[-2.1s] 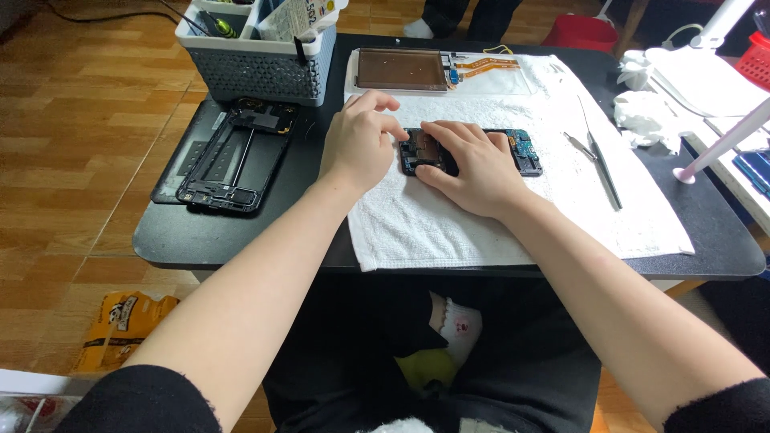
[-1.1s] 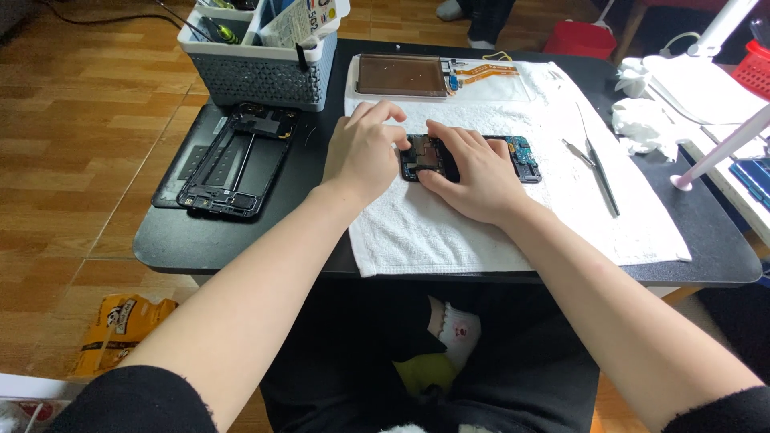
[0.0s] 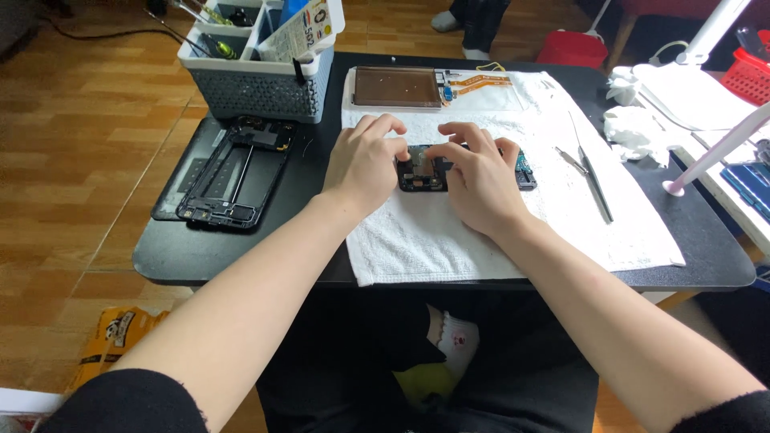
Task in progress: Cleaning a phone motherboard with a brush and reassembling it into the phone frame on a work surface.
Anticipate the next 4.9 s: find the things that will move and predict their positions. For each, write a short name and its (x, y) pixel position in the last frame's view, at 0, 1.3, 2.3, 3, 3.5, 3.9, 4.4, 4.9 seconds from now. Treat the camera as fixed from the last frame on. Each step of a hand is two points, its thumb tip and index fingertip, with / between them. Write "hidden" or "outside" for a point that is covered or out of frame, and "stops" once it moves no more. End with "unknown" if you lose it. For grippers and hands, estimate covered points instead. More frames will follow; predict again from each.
left hand: (386, 153)/(400, 163) (414, 175)/(412, 162) (423, 169)/(435, 151) (427, 163)/(427, 144) (419, 176)/(419, 158) (425, 188)/(413, 164) (416, 183)/(406, 168) (414, 181)/(406, 175)
right hand: (463, 171)/(429, 162) (423, 161)/(424, 170) (423, 165)/(455, 170) (423, 163)/(436, 165) (430, 163)/(435, 162) (416, 164)/(414, 163) (409, 163)/(409, 155) (414, 161)/(414, 147)

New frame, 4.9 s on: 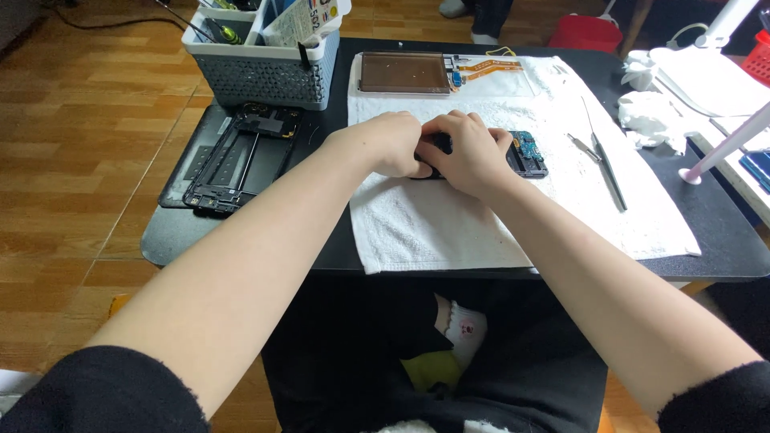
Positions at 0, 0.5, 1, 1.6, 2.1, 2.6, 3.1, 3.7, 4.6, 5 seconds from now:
left hand: (420, 167)/(412, 162) (449, 148)/(439, 133) (448, 142)/(450, 128) (427, 144)/(432, 134) (430, 168)/(429, 137) (424, 172)/(423, 151) (428, 172)/(419, 159) (437, 167)/(424, 118) (416, 146)/(407, 116) (408, 147)/(408, 126)
right hand: (420, 147)/(420, 133) (436, 148)/(431, 132) (464, 143)/(452, 129) (462, 149)/(448, 140) (459, 150)/(449, 143) (449, 146)/(447, 139) (448, 148)/(444, 139) (446, 149)/(442, 140) (446, 143)/(448, 110) (447, 110)/(453, 82)

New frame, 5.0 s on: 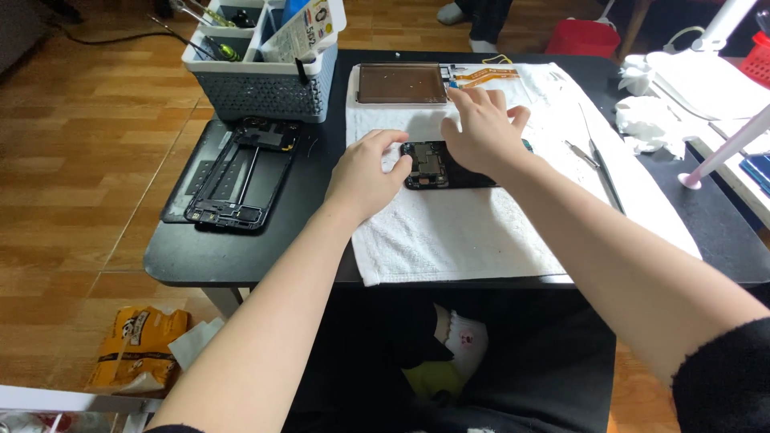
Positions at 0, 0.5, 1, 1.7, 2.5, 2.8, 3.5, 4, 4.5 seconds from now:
left hand: (407, 158)/(407, 138) (403, 159)/(408, 140) (402, 158)/(410, 146) (401, 157)/(411, 148) (401, 157)/(413, 149) (402, 158)/(412, 150) (403, 158)/(412, 151) (401, 159)/(413, 151) (407, 162)/(422, 152)
right hand: (446, 121)/(451, 93) (450, 119)/(449, 91) (451, 121)/(445, 93) (452, 109)/(442, 100) (460, 114)/(447, 89) (465, 118)/(448, 95) (461, 103)/(449, 101) (452, 104)/(448, 105) (473, 108)/(472, 104)

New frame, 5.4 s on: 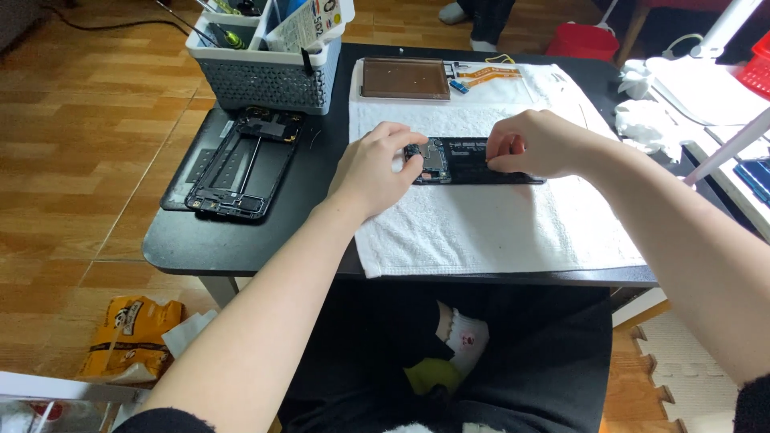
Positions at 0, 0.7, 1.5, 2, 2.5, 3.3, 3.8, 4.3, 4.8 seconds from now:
left hand: (419, 159)/(426, 144) (439, 175)/(435, 149) (448, 180)/(437, 147) (459, 184)/(436, 157) (462, 176)/(432, 163) (456, 181)/(437, 161) (451, 179)/(438, 154) (436, 180)/(441, 144) (437, 172)/(427, 147)
right hand: (489, 168)/(488, 158) (444, 147)/(445, 137) (442, 148)/(444, 137) (442, 149)/(443, 138) (443, 152)/(445, 139) (447, 156)/(448, 141) (452, 152)/(450, 140) (451, 153)/(449, 142) (447, 156)/(442, 145)

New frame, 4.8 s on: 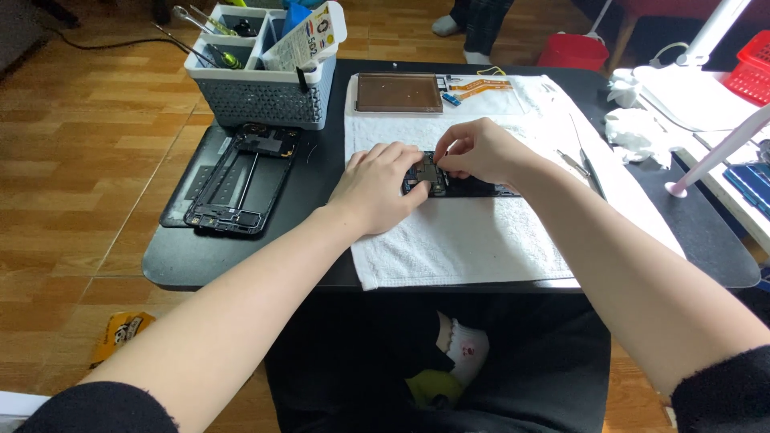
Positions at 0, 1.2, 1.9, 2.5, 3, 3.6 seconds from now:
phone motherboard: (426, 172) (426, 172) (426, 172) (420, 169) (423, 163) (427, 150)
small blue phone component: (450, 99) (450, 99) (450, 99) (450, 99) (449, 95) (454, 81)
thin antenna cable: (440, 171) (469, 111) hidden hidden hidden hidden
left hand: (431, 183)/(422, 159) (430, 182)/(426, 149) (424, 174)/(424, 151) (428, 184)/(426, 154) (431, 184)/(431, 147) (430, 169)/(432, 125)
right hand: (441, 167)/(436, 156) (483, 108)/(478, 103) (467, 109)/(458, 97) (464, 103)/(463, 93) (456, 106)/(461, 99) (463, 95)/(461, 96)

